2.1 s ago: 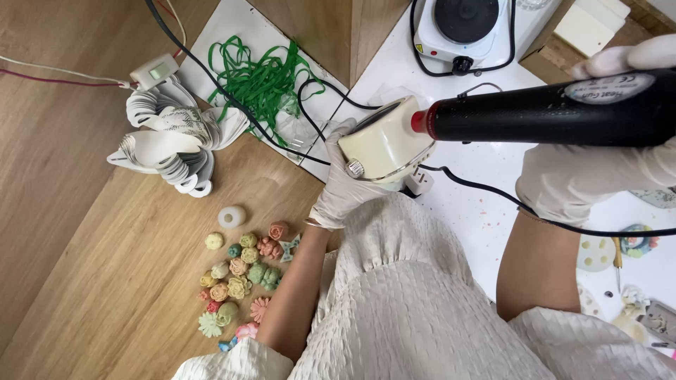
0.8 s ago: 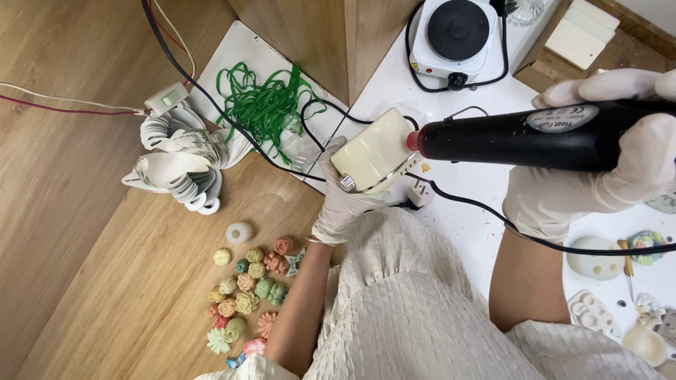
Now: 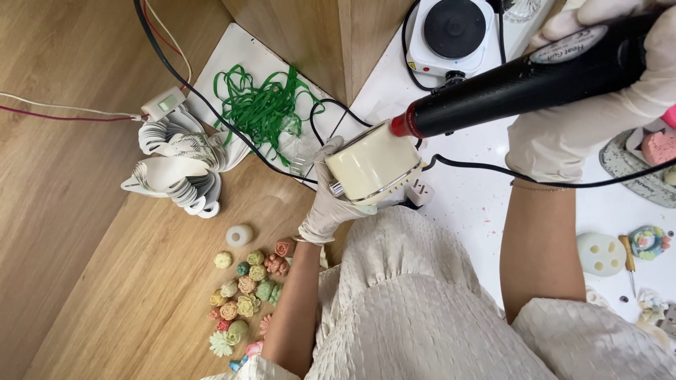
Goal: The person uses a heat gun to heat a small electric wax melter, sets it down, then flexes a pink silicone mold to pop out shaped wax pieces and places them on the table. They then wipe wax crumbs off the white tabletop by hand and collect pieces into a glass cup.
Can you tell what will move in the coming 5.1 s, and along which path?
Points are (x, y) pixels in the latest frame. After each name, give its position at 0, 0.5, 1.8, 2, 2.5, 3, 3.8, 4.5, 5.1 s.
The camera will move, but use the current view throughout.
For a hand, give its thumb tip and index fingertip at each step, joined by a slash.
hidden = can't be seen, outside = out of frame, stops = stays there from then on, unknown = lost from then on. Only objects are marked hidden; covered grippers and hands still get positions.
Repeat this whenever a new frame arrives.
black heat gun with red nozzle: (523, 84) (542, 102) (521, 108) (523, 88) (509, 81) (527, 92) (566, 146) (571, 123) (526, 92)
cream electric wax melter: (374, 164) (347, 142) (375, 152) (372, 155) (341, 165) (347, 144) (382, 141) (386, 163) (330, 169)
left hand: (377, 214)/(339, 141) (348, 191)/(327, 139) (401, 187)/(347, 133) (385, 199)/(338, 139) (328, 217)/(338, 165) (337, 192)/(350, 153) (398, 178)/(353, 132) (398, 206)/(355, 140) (311, 194)/(331, 157)
right hand: outside/(620, 63) outside/(607, 48) (598, 69)/(589, 18) (647, 42)/(578, 39) (658, 19)/(579, 45) (673, 57)/(597, 51) outside/(663, 70) (638, 89)/(603, 53) (666, 43)/(576, 52)

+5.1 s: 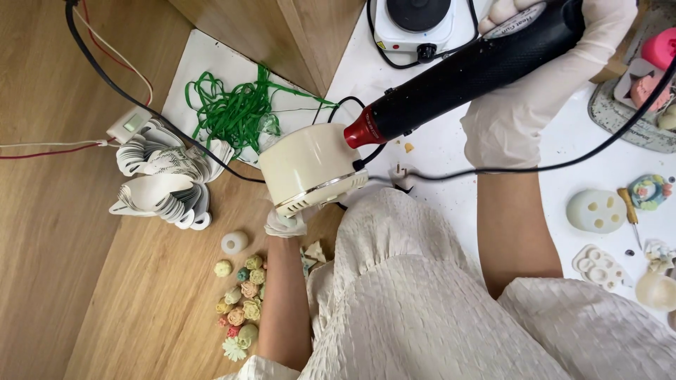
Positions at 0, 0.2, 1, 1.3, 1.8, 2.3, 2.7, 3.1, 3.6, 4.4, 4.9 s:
black heat gun with red nozzle: (470, 74) (481, 76) (402, 145) stops
cream electric wax melter: (311, 169) (307, 167) (246, 176) (267, 153) (285, 138) (274, 139) (309, 158) (304, 160) (301, 147) (300, 129) (253, 144)
white tissue sheet: hidden hidden (387, 117) (361, 110) (383, 86) (265, 104) (288, 89) (296, 128) (346, 209) (386, 118) (388, 156)
left hand: (294, 197)/(311, 157) (286, 179)/(310, 150) (267, 237)/(252, 196) (298, 205)/(238, 158) (318, 179)/(245, 146) (325, 169)/(260, 145) (343, 206)/(270, 166) (342, 190)/(279, 168) (294, 205)/(309, 159) (322, 169)/(278, 141) (288, 188)/(261, 153)
right hand: (621, 4)/(535, 24) (630, 9)/(553, 32) (492, 82)/(532, 64) (351, 116)/(359, 107) (389, 103)/(411, 110) (264, 129)/(260, 59) (307, 77)/(300, 101) (317, 136)/(300, 105) (375, 236)/(348, 222) (420, 121)/(402, 116) (398, 136)/(385, 133)

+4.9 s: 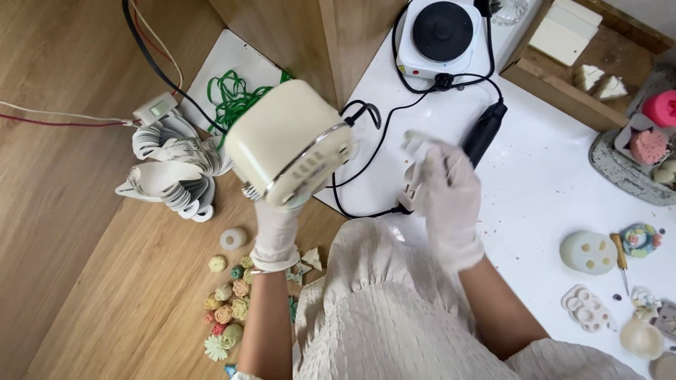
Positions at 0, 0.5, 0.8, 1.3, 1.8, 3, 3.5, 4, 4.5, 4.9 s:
cream electric wax melter: (287, 142) (247, 133) (185, 97) (354, 129) (399, 173) (263, 92) (370, 137) (378, 211) (412, 122) (490, 12)
white tissue sheet: (420, 169) (453, 135) stops
short green ribbon strand: hidden (341, 130) (341, 130) (408, 69) hidden (416, 173) stops
left hand: (315, 189)/(293, 152) (195, 245)/(261, 153) (116, 188)/(200, 92) (294, 127)/(321, 113) (341, 160)/(369, 122) (212, 126)/(240, 83) (371, 138)/(334, 94) (336, 177)/(372, 172) (374, 97)/(421, 92) (428, 5)/(453, 11)
right hand: (429, 151)/(415, 147) (359, 160)/(367, 113) (479, 25)/(464, 25) (436, 185)/(470, 134) (353, 128)/(377, 106) (433, 192)/(427, 159) (442, 142)/(388, 139) (390, 153)/(394, 161) (418, 160)/(453, 73) (471, 70)/outside

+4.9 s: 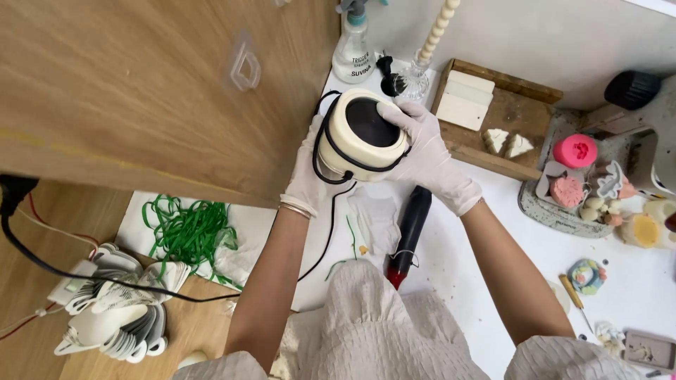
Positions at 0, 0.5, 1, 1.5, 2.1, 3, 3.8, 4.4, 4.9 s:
cream electric wax melter: (365, 132) (371, 108) (369, 106) (383, 117) stops
white hot plate with black burner: (345, 140) (345, 140) (368, 149) (380, 156) (383, 156) (376, 136) stops
left hand: (315, 118)/(342, 112) (334, 118)/(335, 122) (333, 126)/(325, 128) (351, 128)/(340, 125) (346, 132)/(341, 125) (297, 353)/(304, 345) (391, 346)/(384, 334) (410, 360)/(391, 339) (331, 288)/(317, 274)
right hand: (367, 176)/(375, 111) (390, 132)/(376, 81) (364, 147)/(382, 93) (376, 151)/(395, 128) (400, 149)/(406, 122) (388, 166)/(395, 170) (627, 209)/(627, 207) (600, 202)/(609, 199) (411, 221)/(393, 206)

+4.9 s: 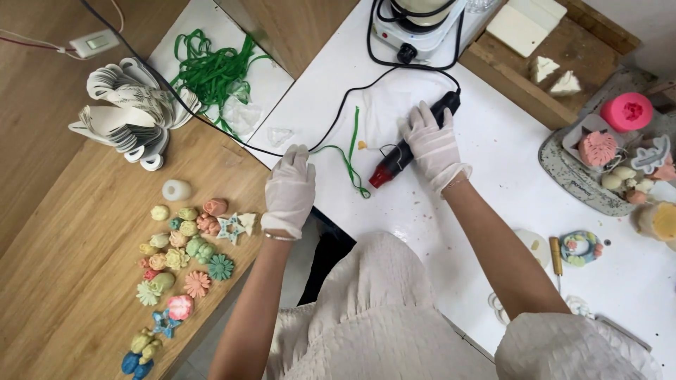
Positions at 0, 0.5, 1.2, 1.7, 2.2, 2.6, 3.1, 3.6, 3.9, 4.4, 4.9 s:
black heat gun with red nozzle: (414, 140) (405, 139) (386, 62) (464, 96) (287, 100) (185, 60) (219, 88) (204, 86) (196, 84) stops
short green ribbon strand: (351, 160) (351, 160) (351, 160) (362, 176) hidden hidden hidden hidden hidden hidden hidden
crumpled wax-stained tissue wad: (576, 321) (576, 321) (576, 321) (576, 321) (576, 321) (576, 321) (576, 321) (576, 321) (576, 321) outside (494, 318)
left hand: (311, 166)/(303, 150) (282, 144)/(277, 130) (296, 130)/(290, 126) (352, 178)/(351, 164) (175, 61)/(127, 10) (204, 48)/(178, 34) (234, 54)/(215, 51) unknown
right hand: (414, 139)/(402, 119) (396, 148)/(403, 97) (380, 71)/(391, 54) (413, 90)/(454, 70) (236, 94)/(254, 62) (229, 91)/(230, 56) (435, 147)/(441, 145) (638, 363)/(637, 361) (639, 360)/(644, 361) outside (497, 317)/(505, 328)

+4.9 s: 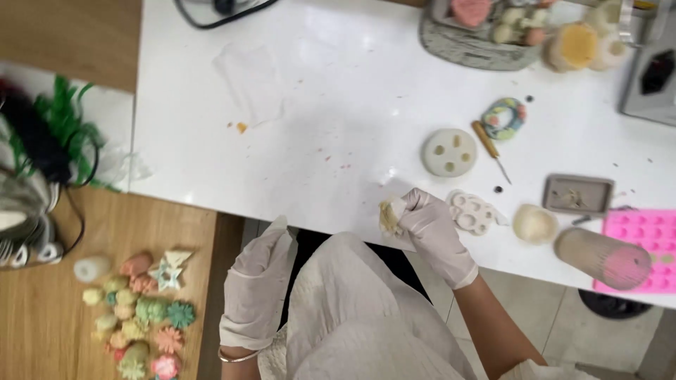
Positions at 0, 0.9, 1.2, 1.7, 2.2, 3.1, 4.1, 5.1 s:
crumpled wax-stained tissue wad: (392, 215) (326, 240) hidden hidden hidden hidden hidden hidden
ribbed glass cup: (603, 259) (603, 259) (603, 259) (603, 259) (565, 247) (373, 202) (406, 206) (406, 206)
pink silicone mold: (644, 248) (644, 248) (644, 248) (644, 248) (644, 248) (644, 248) (644, 248) (625, 215)
dark metal tweezers: (586, 220) (586, 220) (586, 220) (586, 220) (586, 220) (656, 188) outside hidden
left hand: (282, 247)/(278, 235) outside/(243, 378) (271, 370)/(264, 354) (364, 287)/(337, 266) (603, 289)/(604, 213) (425, 205)/(378, 186) (431, 262)/(418, 257) (592, 233)/(584, 231)
right hand: (392, 213)/(402, 219) (316, 249)/(315, 237) (323, 264)/(322, 258) (546, 275)/(636, 267) (608, 258)/outside outside outside (622, 241)/(622, 223)

